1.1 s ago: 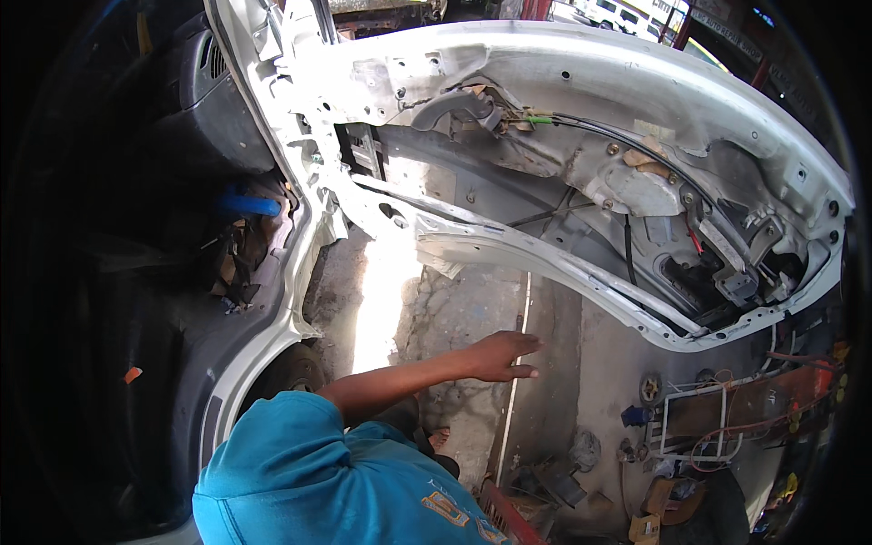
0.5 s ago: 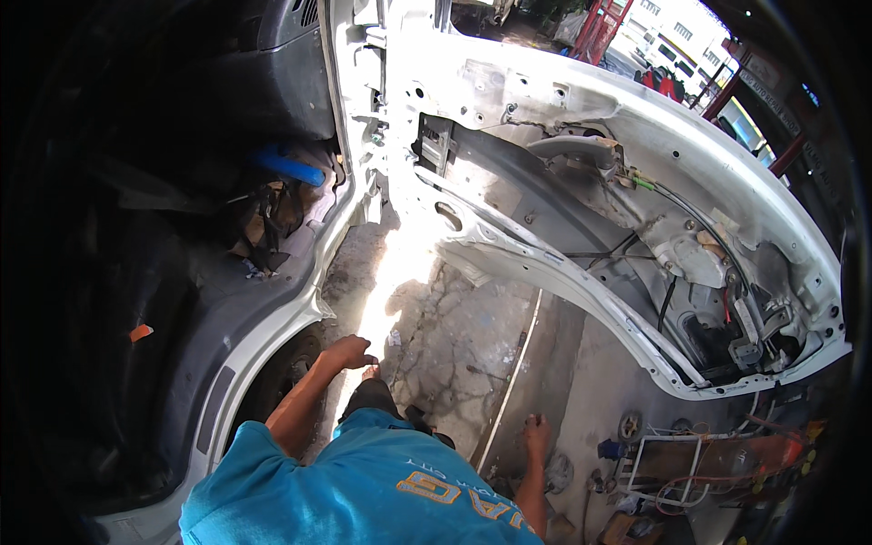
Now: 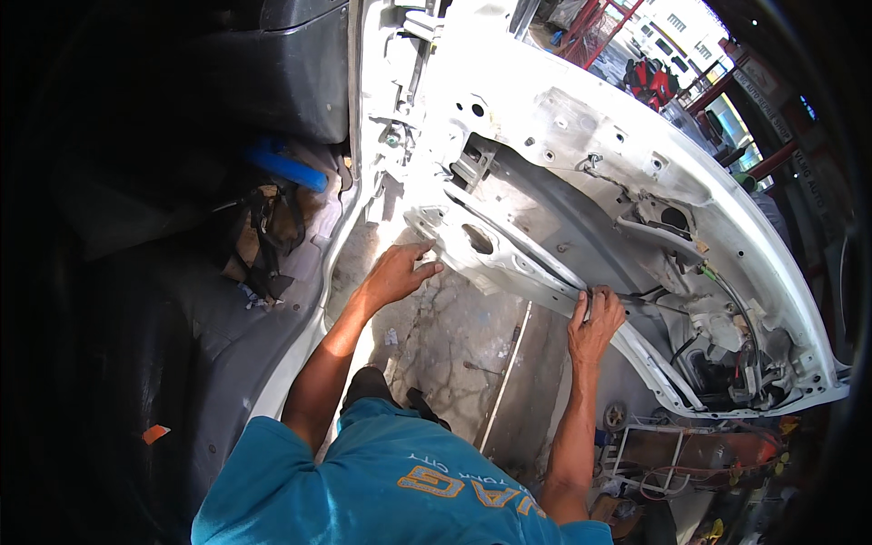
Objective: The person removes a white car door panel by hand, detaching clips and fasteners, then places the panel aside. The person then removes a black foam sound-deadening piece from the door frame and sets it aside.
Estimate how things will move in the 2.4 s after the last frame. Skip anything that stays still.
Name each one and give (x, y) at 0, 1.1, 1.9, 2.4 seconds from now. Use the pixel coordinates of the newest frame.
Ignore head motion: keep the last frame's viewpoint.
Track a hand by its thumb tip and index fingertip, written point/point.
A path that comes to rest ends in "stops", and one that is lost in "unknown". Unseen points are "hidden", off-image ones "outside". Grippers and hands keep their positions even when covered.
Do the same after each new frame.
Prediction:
left hand: (441, 268)/(430, 243) (462, 274)/(455, 262) (478, 304)/(477, 284) (534, 163)/(518, 137)

